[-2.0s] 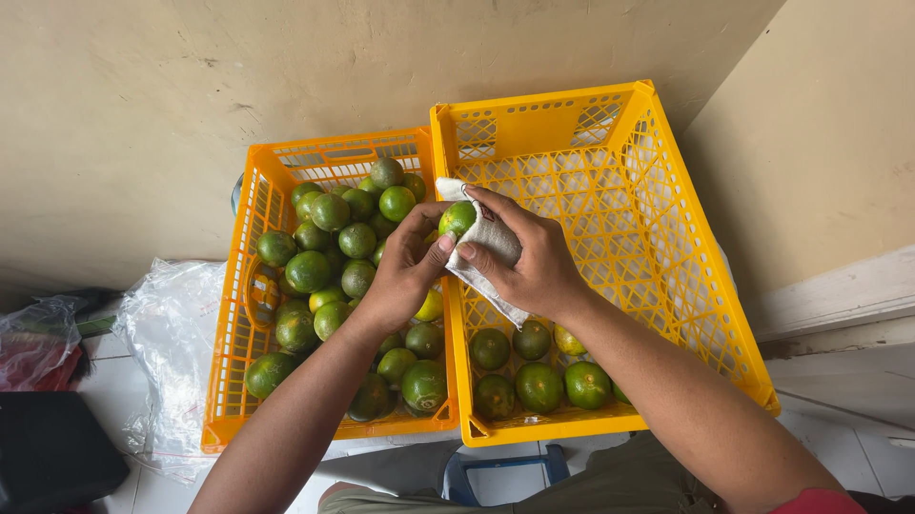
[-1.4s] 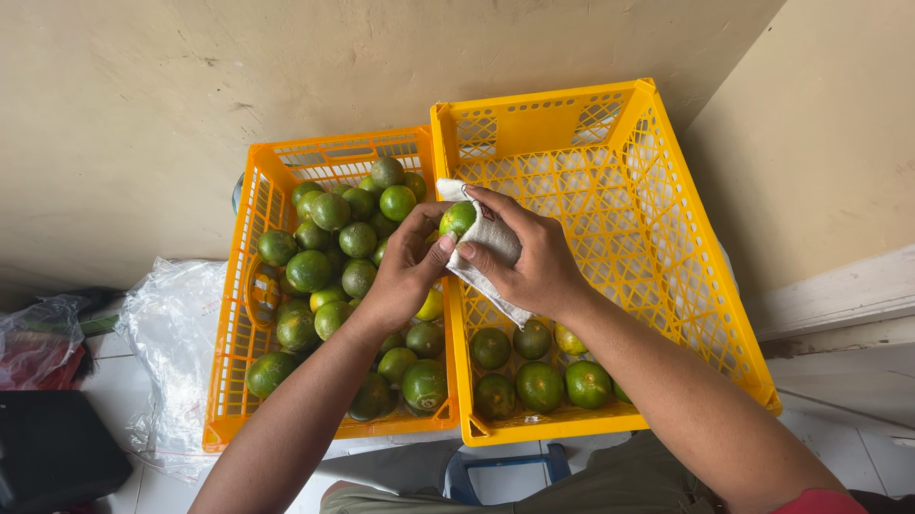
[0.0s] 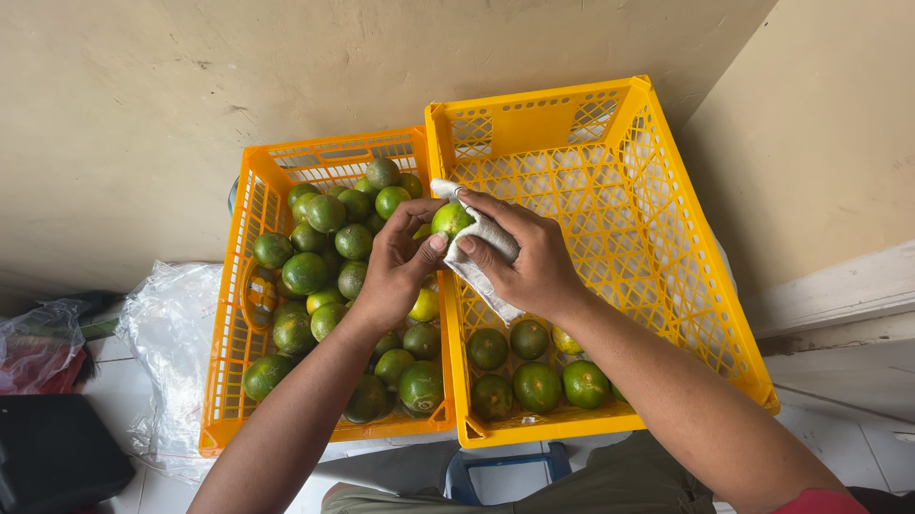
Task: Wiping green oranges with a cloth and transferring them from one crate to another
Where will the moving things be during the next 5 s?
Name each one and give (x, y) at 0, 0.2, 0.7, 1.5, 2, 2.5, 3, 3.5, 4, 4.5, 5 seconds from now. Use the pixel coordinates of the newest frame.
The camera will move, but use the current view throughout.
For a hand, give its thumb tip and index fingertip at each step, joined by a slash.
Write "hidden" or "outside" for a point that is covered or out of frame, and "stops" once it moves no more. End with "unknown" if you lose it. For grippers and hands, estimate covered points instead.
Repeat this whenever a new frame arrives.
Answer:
left hand: (436, 228)/(442, 202) (438, 229)/(444, 204) (441, 231)/(446, 207) (449, 235)/(451, 200) (448, 234)/(449, 199) (438, 229)/(446, 196) (448, 239)/(457, 209) (443, 231)/(454, 212) (445, 230)/(453, 208) (439, 226)/(453, 207) (444, 230)/(459, 211)
right hand: (465, 238)/(461, 196) (466, 236)/(462, 194) (466, 234)/(461, 197) (474, 224)/(461, 195) (474, 230)/(463, 200) (471, 230)/(460, 194) (465, 240)/(462, 193) (466, 229)/(461, 193) (474, 224)/(462, 196) (470, 236)/(461, 194) (459, 256)/(459, 195)

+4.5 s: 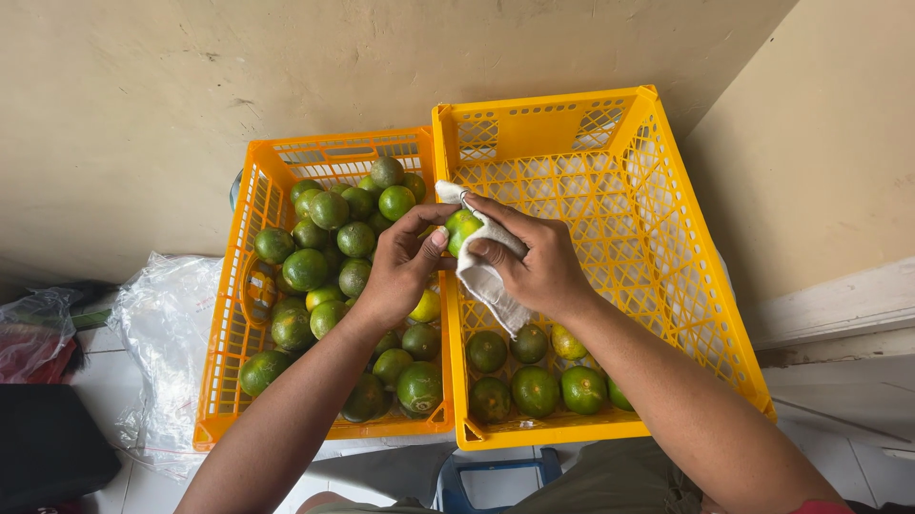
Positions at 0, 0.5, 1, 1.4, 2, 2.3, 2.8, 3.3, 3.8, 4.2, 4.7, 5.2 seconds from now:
left hand: (443, 229)/(458, 210) (449, 233)/(463, 215) (447, 231)/(460, 213) (461, 244)/(464, 203) (452, 239)/(447, 203) (455, 238)/(448, 201) (461, 252)/(456, 209) (454, 236)/(459, 199) stops
right hand: (475, 240)/(468, 198) (464, 259)/(466, 198) (463, 258)/(463, 199) (483, 229)/(471, 201) (465, 250)/(469, 189) (465, 250)/(470, 191) (465, 250)/(464, 197) (467, 251)/(471, 190) (491, 230)/(480, 203) (491, 230)/(478, 204) (474, 243)/(475, 191) (479, 241)/(471, 197)

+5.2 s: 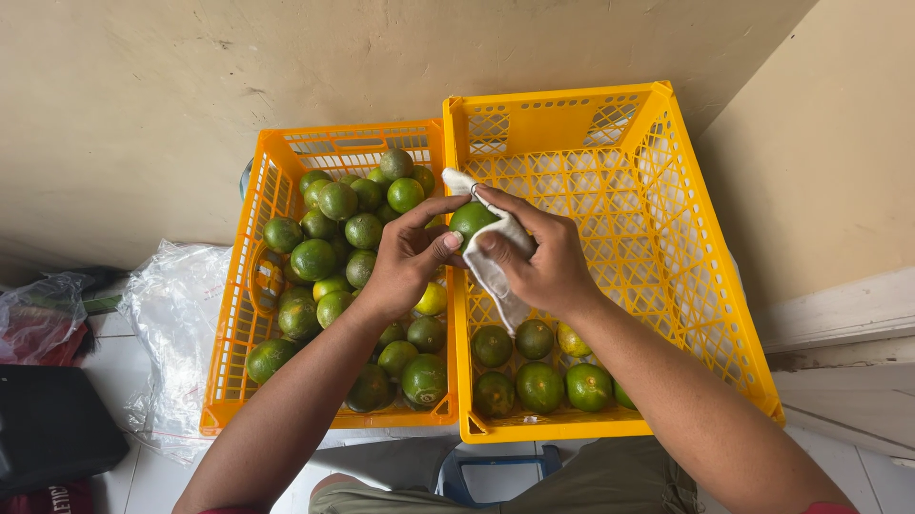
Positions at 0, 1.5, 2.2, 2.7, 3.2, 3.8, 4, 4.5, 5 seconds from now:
right hand: (486, 233)/(479, 189) (496, 220)/(486, 194) (509, 214)/(489, 196) (491, 229)/(482, 193) (473, 242)/(480, 182) (474, 244)/(474, 192) (493, 222)/(477, 193) (497, 222)/(482, 196) (476, 241)/(469, 195)

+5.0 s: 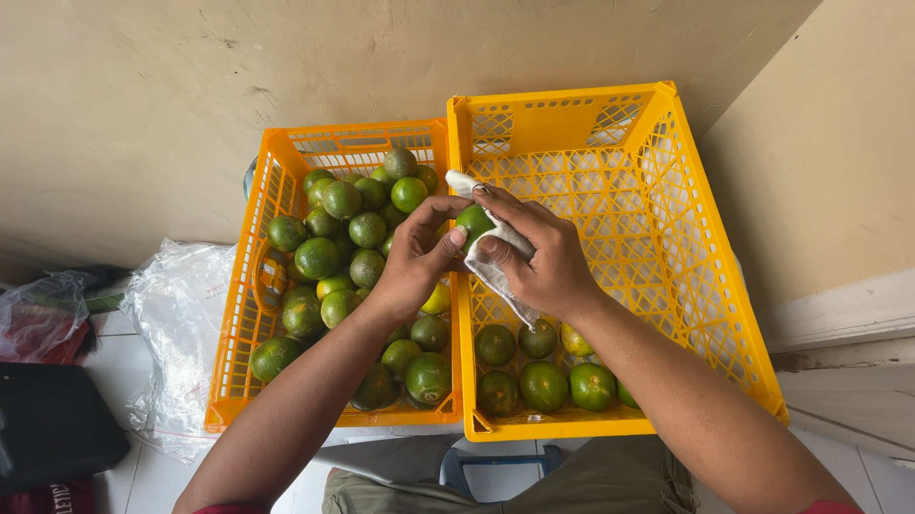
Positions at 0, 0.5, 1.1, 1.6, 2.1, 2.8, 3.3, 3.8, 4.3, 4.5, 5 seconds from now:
left hand: (461, 227)/(471, 205) (471, 235)/(477, 201) (474, 244)/(476, 211) (461, 230)/(468, 201) (465, 235)/(470, 202) (477, 243)/(487, 202) (476, 236)/(479, 207) (461, 224)/(470, 196) stops
right hand: (482, 239)/(475, 192) (498, 224)/(482, 190) (510, 212)/(490, 194) (484, 243)/(479, 186) (478, 245)/(481, 181) (497, 228)/(489, 188) (502, 221)/(487, 192) (476, 244)/(493, 176) (483, 236)/(497, 198) (480, 238)/(497, 198) (483, 244)/(482, 190)

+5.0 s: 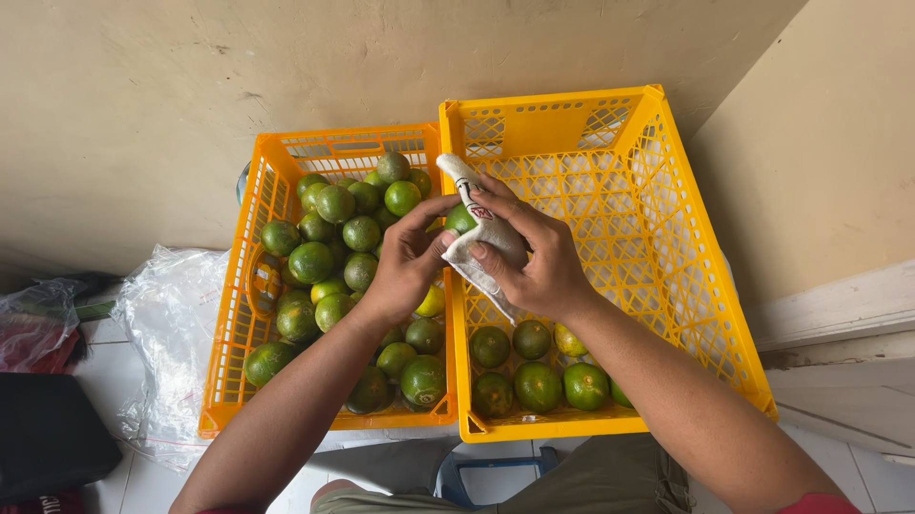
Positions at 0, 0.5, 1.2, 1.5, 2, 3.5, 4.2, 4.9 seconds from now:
green orange: (462, 220) (469, 223) (470, 227) (463, 219) (368, 174) (512, 228) (656, 324) (659, 334)
white printed cloth: (485, 243) (492, 252) (492, 250) (486, 253) (483, 205) (463, 251) stops
left hand: (452, 231)/(457, 195) (458, 231)/(460, 199) (471, 243)/(472, 205) (452, 227)/(459, 193) (342, 186)/(340, 152) (463, 229)/(450, 209) (462, 233)/(455, 229) (467, 250)/(454, 257)
right hand: (474, 246)/(473, 193) (479, 237)/(477, 200) (498, 216)/(484, 206) (483, 221)/(478, 194) (504, 214)/(509, 194) (508, 244)/(510, 198) (662, 336)/(643, 306) (662, 330)/(637, 312)

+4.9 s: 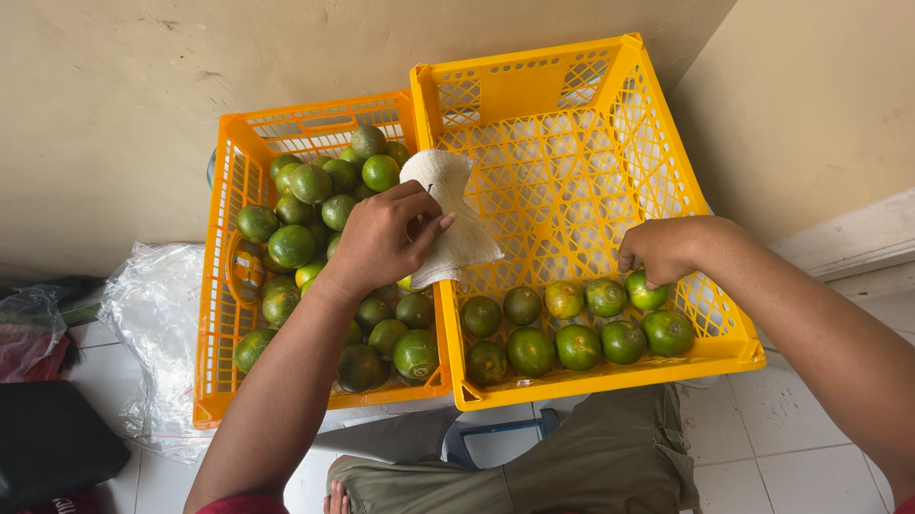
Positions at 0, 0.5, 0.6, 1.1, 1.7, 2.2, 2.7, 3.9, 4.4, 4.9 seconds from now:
white printed cloth: (449, 217) (446, 217) (428, 216) (420, 195) (406, 152) (401, 186) (426, 197) (422, 195) (421, 206) (424, 193)
green orange: hidden hidden hidden hidden (391, 171) (373, 188) (398, 175) (397, 169) (400, 181) (406, 161)
left hand: (448, 218)/(436, 226) (414, 198)/(413, 207) (382, 205)/(375, 205) (343, 256)/(338, 243) (380, 173)/(394, 149) (379, 177)/(401, 131) (400, 191)/(401, 151) (393, 178)/(390, 156) (407, 189)/(411, 158) (395, 174)/(394, 134)
right hand: (650, 285)/(626, 270) (475, 216)/(462, 195) (425, 215)/(413, 190) (412, 266)/(407, 193) (417, 175)/(409, 145) (409, 208)/(380, 155) (433, 169)/(411, 142) (408, 195)/(404, 134) (422, 174)/(412, 137) (415, 177)/(416, 124)

